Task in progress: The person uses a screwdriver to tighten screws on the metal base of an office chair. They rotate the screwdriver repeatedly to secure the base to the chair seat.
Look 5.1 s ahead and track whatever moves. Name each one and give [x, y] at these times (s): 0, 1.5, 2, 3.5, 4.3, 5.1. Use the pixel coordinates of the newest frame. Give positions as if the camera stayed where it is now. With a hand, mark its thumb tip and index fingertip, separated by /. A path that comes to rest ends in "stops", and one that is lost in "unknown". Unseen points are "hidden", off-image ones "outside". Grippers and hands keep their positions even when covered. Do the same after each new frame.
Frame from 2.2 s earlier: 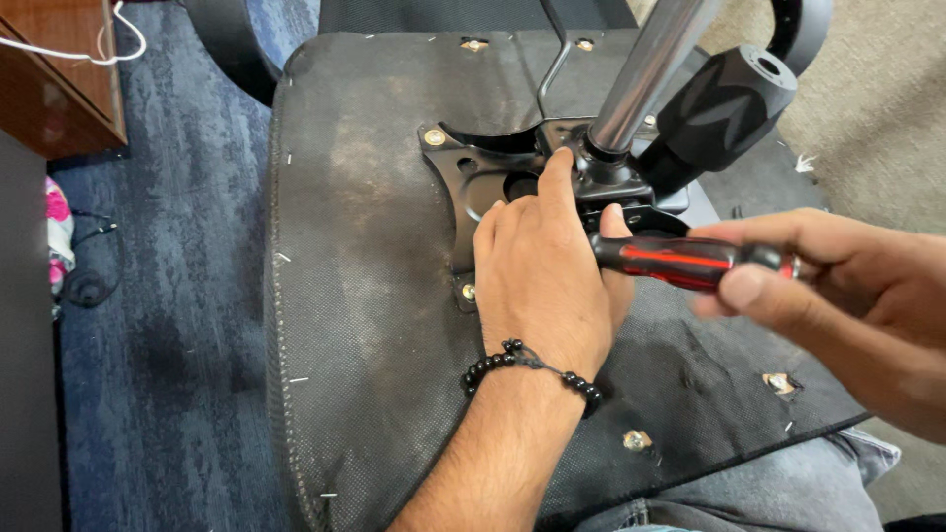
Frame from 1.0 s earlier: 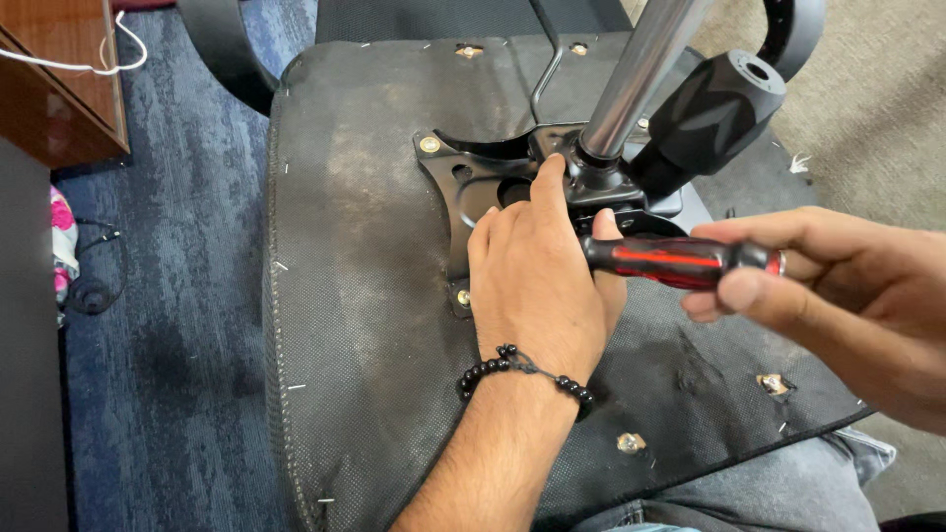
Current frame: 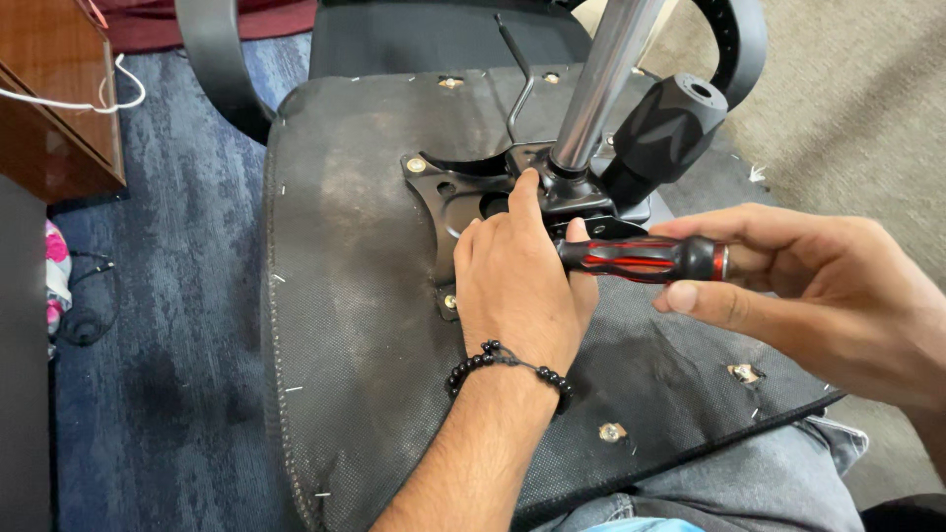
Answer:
right hand: [693, 303]/[670, 242] [698, 305]/[678, 253] [715, 278]/[696, 269] [728, 210]/[698, 240] [744, 220]/[727, 250] [733, 215]/[710, 240]

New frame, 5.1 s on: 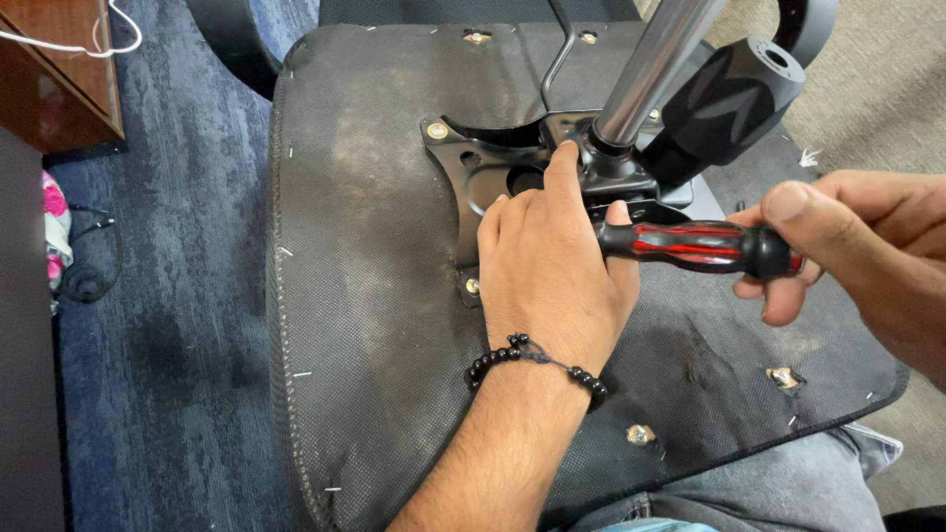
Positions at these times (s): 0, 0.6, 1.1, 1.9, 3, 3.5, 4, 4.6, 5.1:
right hand: [796, 208]/[762, 235] [796, 235]/[767, 295] [756, 285]/[728, 233] [759, 303]/[727, 237] [787, 218]/[737, 236] [733, 249]/[763, 207] [715, 273]/[770, 229] [696, 285]/[704, 246] [777, 285]/[766, 235]

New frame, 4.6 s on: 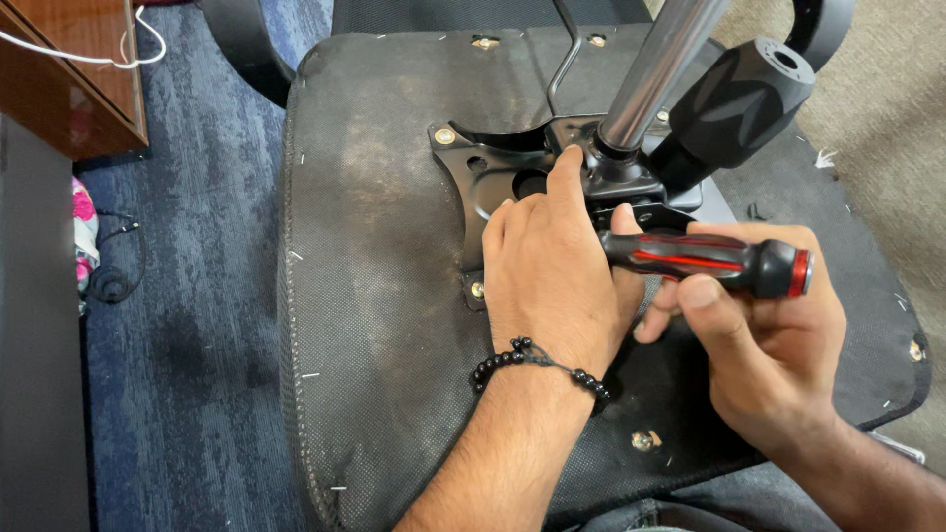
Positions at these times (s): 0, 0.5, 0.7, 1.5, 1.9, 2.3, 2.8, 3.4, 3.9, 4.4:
right hand: [700, 287]/[709, 247] [782, 286]/[772, 235] [776, 270]/[756, 251] [735, 287]/[751, 210] [796, 288]/[821, 210] [783, 270]/[776, 229] [762, 284]/[767, 252] [757, 261]/[737, 230] [734, 261]/[739, 237] [724, 282]/[740, 231]

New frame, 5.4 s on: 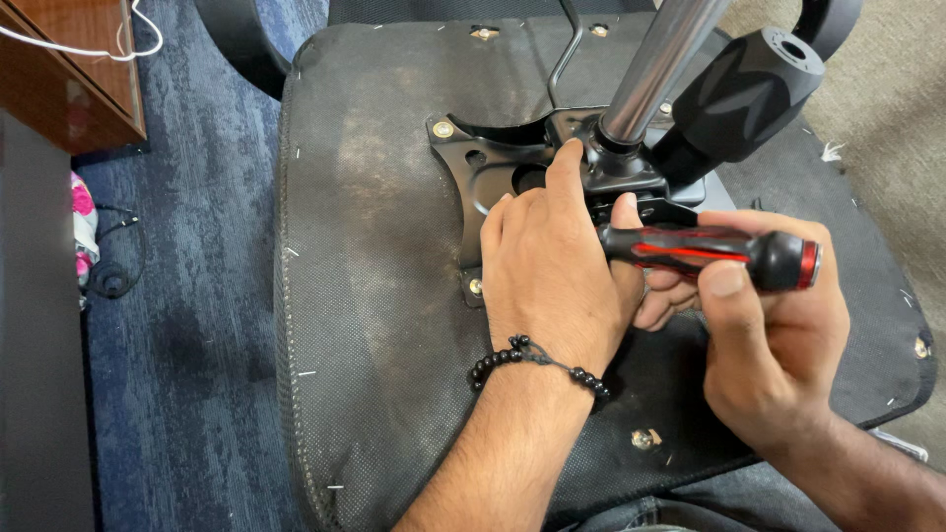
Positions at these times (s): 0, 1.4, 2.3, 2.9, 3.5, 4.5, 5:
right hand: [724, 271]/[721, 224] [729, 261]/[725, 229] [731, 272]/[718, 225] [735, 252]/[731, 257] [713, 259]/[709, 239] [726, 265]/[722, 233] [732, 281]/[728, 228]

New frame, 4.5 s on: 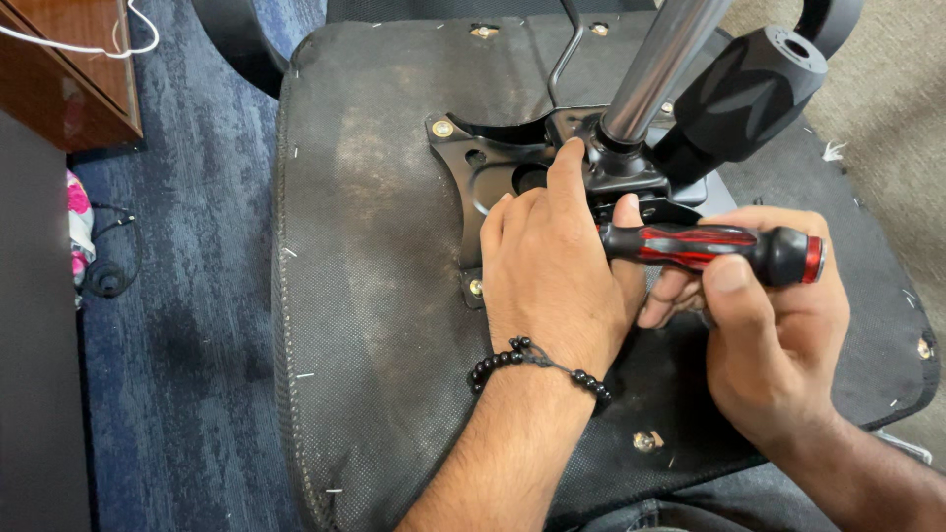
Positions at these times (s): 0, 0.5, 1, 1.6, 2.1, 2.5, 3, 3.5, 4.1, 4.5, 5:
right hand: [731, 264]/[726, 232] [737, 281]/[732, 227] [741, 284]/[727, 216] [736, 257]/[715, 226] [734, 239]/[704, 248] [728, 244]/[687, 225] [736, 247]/[710, 248] [723, 269]/[711, 232] [737, 264]/[724, 221] [732, 252]/[725, 228] [732, 263]/[719, 227]

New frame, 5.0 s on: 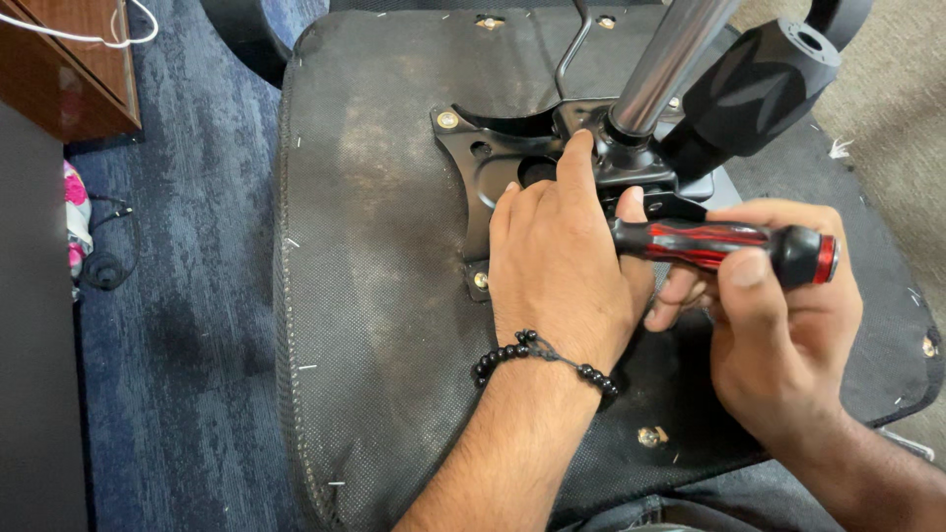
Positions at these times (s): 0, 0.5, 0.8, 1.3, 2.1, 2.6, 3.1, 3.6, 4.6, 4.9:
left hand: [638, 197]/[579, 135] [636, 199]/[579, 138] [636, 198]/[579, 136] [640, 195]/[580, 135] [642, 196]/[579, 133] [679, 187]/[580, 135] [650, 190]/[582, 136] [638, 197]/[584, 137] [640, 191]/[564, 146] [632, 192]/[567, 147]
right hand: [747, 256]/[733, 221] [741, 255]/[727, 213] [746, 263]/[734, 212] [745, 255]/[721, 221] [758, 258]/[726, 225] [745, 265]/[731, 217] [747, 255]/[738, 236] [737, 251]/[725, 234] [714, 275]/[713, 226] [721, 287]/[709, 226]

